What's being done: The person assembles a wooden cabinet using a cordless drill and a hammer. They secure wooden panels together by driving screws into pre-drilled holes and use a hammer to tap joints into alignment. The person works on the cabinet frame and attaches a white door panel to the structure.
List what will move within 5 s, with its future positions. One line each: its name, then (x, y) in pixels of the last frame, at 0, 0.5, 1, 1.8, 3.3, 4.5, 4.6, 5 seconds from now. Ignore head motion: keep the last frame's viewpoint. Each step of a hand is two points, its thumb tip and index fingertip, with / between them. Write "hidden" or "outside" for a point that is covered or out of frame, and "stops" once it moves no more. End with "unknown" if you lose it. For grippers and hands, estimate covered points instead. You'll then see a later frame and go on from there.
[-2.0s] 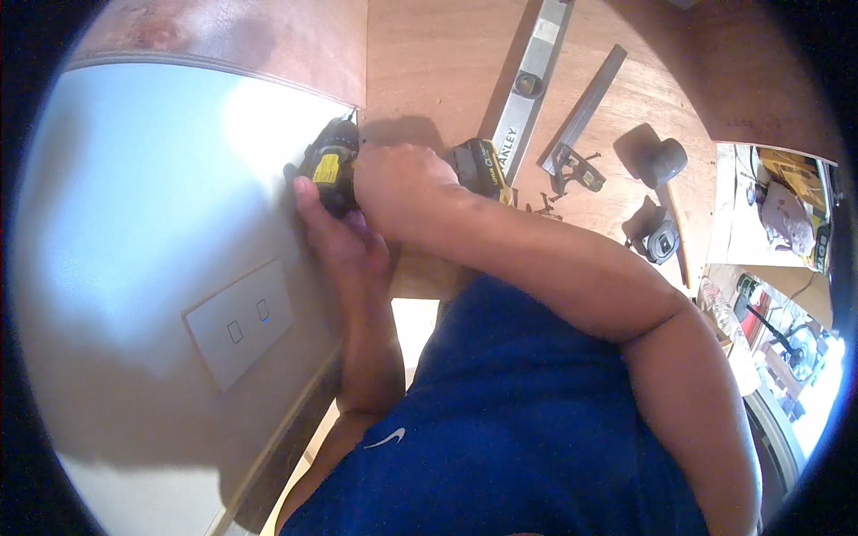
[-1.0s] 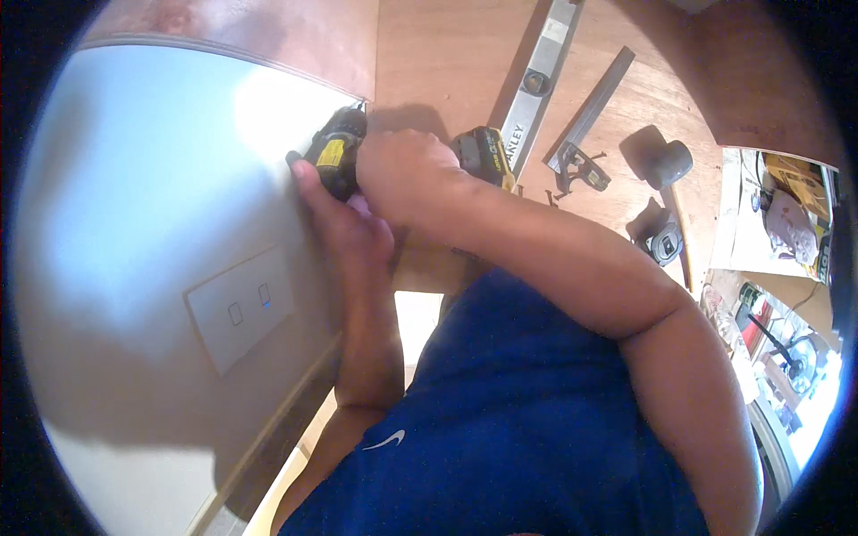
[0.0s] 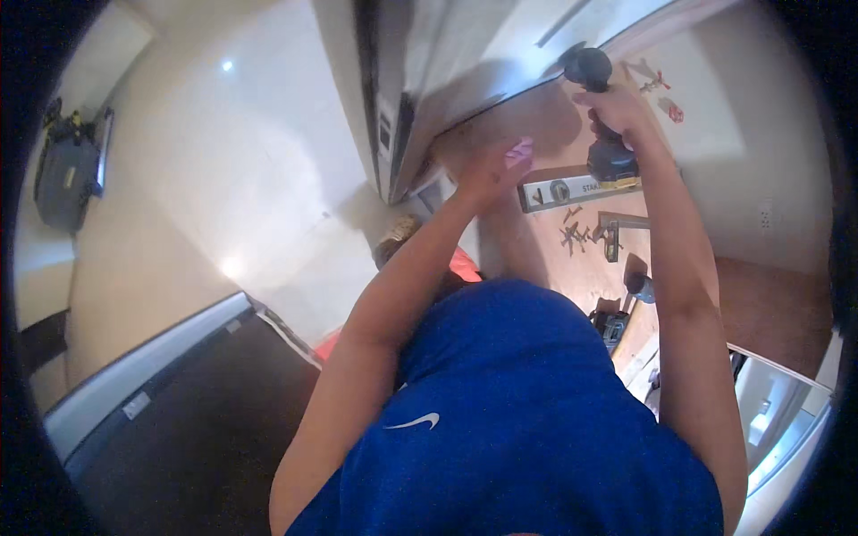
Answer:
metal combination square: (623, 224) (623, 224) (637, 221) (530, 206) (520, 86) stops
left hand: (526, 159)/(524, 140) (568, 188)/(564, 177) (615, 231)/(613, 222) (504, 227)/(511, 205) (516, 111)/(515, 101) (522, 106)/(523, 96) stops

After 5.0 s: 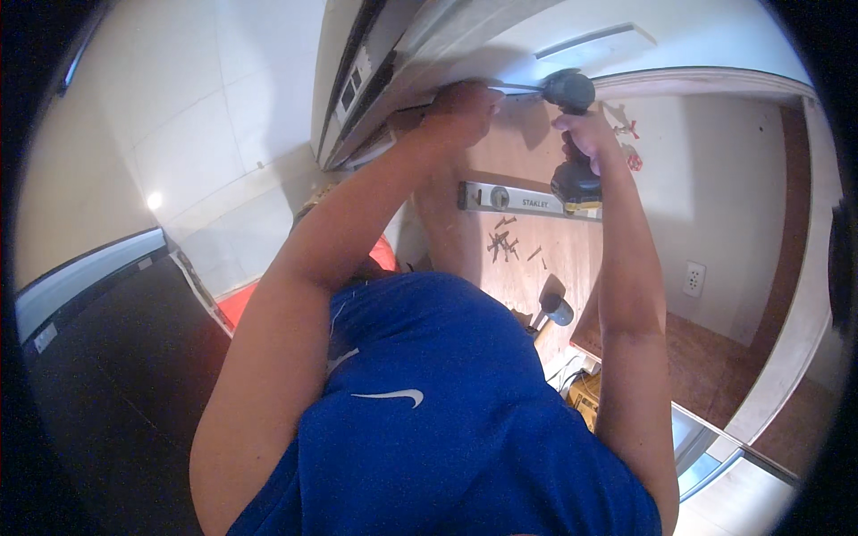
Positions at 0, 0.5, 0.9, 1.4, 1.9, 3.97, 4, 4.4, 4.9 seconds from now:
metal combination square: (503, 87) (503, 87) (502, 86) (503, 87) (504, 86) (501, 89) (496, 90) (396, 185) (325, 232)
left hand: (492, 109)/(496, 100) (492, 110)/(497, 100) (492, 110)/(497, 99) (493, 110)/(496, 99) (496, 105)/(494, 104) (488, 100)/(491, 100) (483, 104)/(484, 102) (370, 223)/(375, 199) (301, 253)/(309, 233)

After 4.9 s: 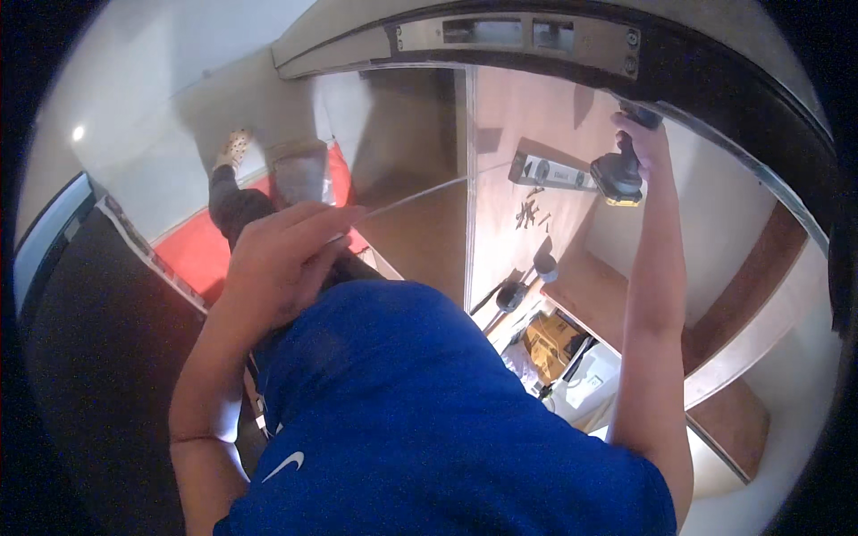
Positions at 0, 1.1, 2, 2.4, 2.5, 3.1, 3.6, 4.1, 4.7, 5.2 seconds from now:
black and yellow cordless drill: (629, 145) (628, 141) (625, 144) (627, 141) (621, 134) (609, 192) (537, 344) (552, 355) (592, 155) (591, 128)
metal combination square: (375, 212) (343, 208) (308, 203) (293, 191) (282, 202) (240, 201) (589, 247) (545, 224) stops
left hand: (337, 241)/(351, 213) (306, 244)/(314, 216) (267, 250)/(267, 224) (246, 244)/(243, 216) (231, 256)/(229, 229) (193, 266)/(195, 232) (557, 258)/(582, 250) (510, 235)/(534, 229) (611, 137)/(599, 112) (610, 87)/(598, 89)
right hand: (614, 116)/(619, 113) (613, 122)/(616, 113) (609, 118)/(617, 113) (612, 121)/(618, 118) (608, 116)/(614, 111) (595, 190)/(617, 169) (533, 339)/(545, 330) (545, 355)/(556, 341) (585, 176)/(608, 150) (592, 140)/(591, 130)

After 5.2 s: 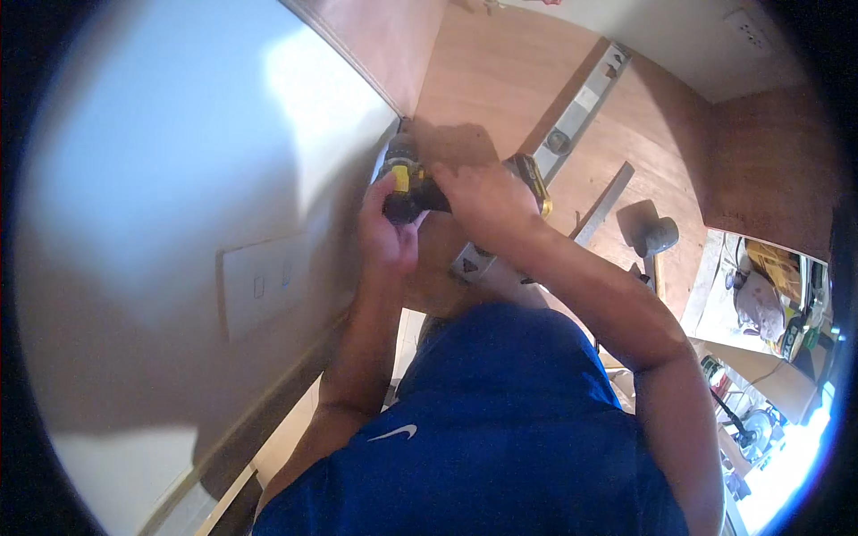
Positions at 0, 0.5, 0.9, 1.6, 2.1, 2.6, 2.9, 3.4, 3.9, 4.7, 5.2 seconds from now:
black and yellow cordless drill: (442, 188) (436, 174) (427, 172) (418, 172) (418, 171) (418, 160) (444, 247) (641, 300) (638, 382) (667, 402) (711, 334)
left hand: (382, 175)/(398, 167) (380, 165)/(395, 154) (350, 163)/(386, 152) (362, 149)/(389, 151) (360, 159)/(398, 159) (359, 141)/(394, 138) (360, 218)/(378, 202) (433, 127)/(425, 117) (415, 131)/(404, 128) (494, 237)/(455, 218) (480, 238)/(459, 207)
right hand: (454, 193)/(450, 179) (450, 177)/(448, 166) (436, 179)/(442, 171) (415, 199)/(426, 181) (420, 198)/(426, 186) (420, 199)/(420, 183) (464, 269)/(466, 244) (621, 316)/(636, 295) (618, 387)/(624, 383) (651, 409)/(663, 397) (692, 338)/(704, 328)

